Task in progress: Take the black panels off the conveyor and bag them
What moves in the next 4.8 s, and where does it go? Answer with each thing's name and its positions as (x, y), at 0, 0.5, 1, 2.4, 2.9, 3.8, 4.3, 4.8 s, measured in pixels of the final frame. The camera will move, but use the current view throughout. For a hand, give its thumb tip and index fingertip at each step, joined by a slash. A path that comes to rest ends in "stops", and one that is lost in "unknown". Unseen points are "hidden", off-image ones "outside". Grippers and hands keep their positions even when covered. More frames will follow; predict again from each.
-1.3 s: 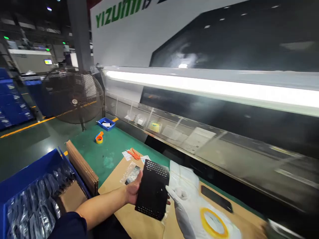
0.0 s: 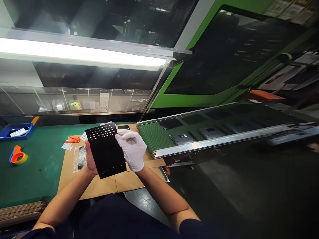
black perforated panel: (106, 150) (106, 154) (107, 158) (111, 154) (112, 157) (114, 160) (119, 167) (118, 164)
left hand: (86, 139)/(109, 138) (84, 142)/(108, 139) (84, 146)/(108, 142) (88, 143)/(110, 142) (88, 143)/(111, 142) (93, 143)/(126, 150) (98, 146)/(133, 160) (98, 144)/(132, 157)
right hand: (116, 135)/(123, 139) (116, 142)/(125, 137) (120, 144)/(126, 145) (124, 141)/(129, 143) (124, 143)/(131, 141) (129, 143)/(132, 134) (130, 142)/(126, 133) (128, 146)/(127, 133)

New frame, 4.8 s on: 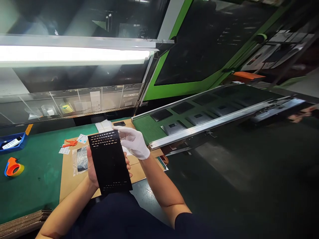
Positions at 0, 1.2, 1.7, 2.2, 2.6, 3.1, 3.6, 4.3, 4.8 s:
black perforated panel: (110, 162) (137, 150) (151, 134) (152, 147) (152, 155) (145, 166) (140, 158) (137, 162) (137, 161)
left hand: (89, 145)/(123, 153) (118, 136)/(149, 145) (136, 122)/(157, 130) (130, 128)/(137, 133) (128, 151)/(128, 149) (128, 150)/(127, 152) (126, 150)/(127, 149) (127, 150)/(126, 152) (127, 149)/(126, 151)
right hand: (117, 142)/(116, 130) (144, 126)/(140, 126) (163, 118)/(163, 130) unknown

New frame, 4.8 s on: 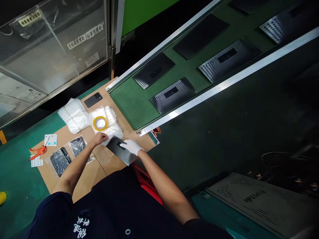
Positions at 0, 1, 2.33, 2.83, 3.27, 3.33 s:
black perforated panel: (122, 151) (118, 149) (114, 141) (105, 134) (91, 161) (93, 155)
clear plastic bag: (109, 138) (110, 136) (110, 136) (104, 142) (92, 172) (94, 166)
left hand: (108, 137)/(107, 139) (103, 142)/(105, 138) (103, 137)/(108, 132) (99, 137)/(102, 136) unknown
right hand: (120, 145)/(123, 148) (119, 143)/(122, 148) (114, 135)/(114, 137) (111, 137)/(113, 133) (99, 152)/(109, 150) (100, 154)/(107, 146)

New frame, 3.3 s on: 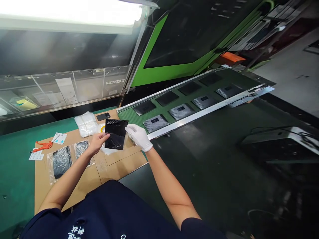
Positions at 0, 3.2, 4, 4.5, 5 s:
black perforated panel: (116, 134) (83, 152) (80, 150) stops
clear plastic bag: (114, 141) (84, 153) (81, 150) stops
left hand: (108, 134)/(109, 138) (92, 161)/(93, 155) (89, 160)/(89, 154) (88, 157)/(87, 153) (99, 161)/(98, 156)
right hand: (125, 128)/(126, 130) (108, 121)/(109, 120) unknown

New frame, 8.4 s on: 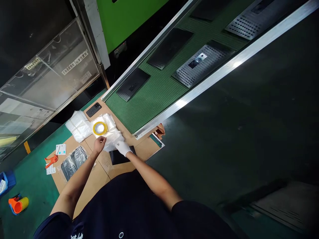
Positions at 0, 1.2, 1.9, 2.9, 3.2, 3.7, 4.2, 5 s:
black perforated panel: (121, 156) (122, 155) (117, 151) (87, 141) (60, 163) (48, 177) (37, 206) (78, 191)
clear plastic bag: (111, 140) (112, 143) (112, 141) (95, 144) (78, 170) (64, 180) (51, 195) (83, 186)
left hand: (106, 138)/(106, 141) (109, 149)/(110, 144) (106, 149)/(113, 142) (89, 147)/(93, 145) (65, 168)/(76, 160) (43, 178)/(56, 166) (24, 189)/(38, 173) (67, 179)/(72, 176)
right hand: (116, 146)/(117, 147) (126, 149)/(127, 154) (121, 143)/(122, 148) (112, 148)/(113, 136) (79, 165)/(83, 155) unknown

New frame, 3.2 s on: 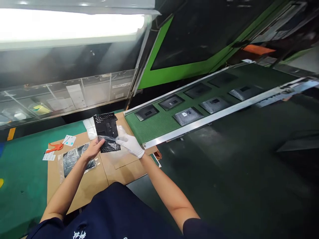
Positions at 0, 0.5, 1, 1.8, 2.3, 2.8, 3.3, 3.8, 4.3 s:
black perforated panel: (107, 132) (91, 139) (80, 156) (86, 175) (86, 165) (85, 158) stops
black perforated panel: (147, 112) (147, 112) (147, 112) (147, 112) (147, 112) (147, 112) (143, 114) (142, 115) (140, 125)
clear plastic bag: (110, 146) (93, 151) (82, 157) (87, 175) (87, 165) (86, 158) stops
left hand: (104, 139)/(108, 140) (79, 142)/(86, 140) (65, 142)/(75, 137) (73, 163)/(77, 163) (58, 175)/(60, 174) (73, 171)/(75, 170) (97, 173)/(98, 172) (105, 172)/(105, 171) (113, 155)/(113, 153)

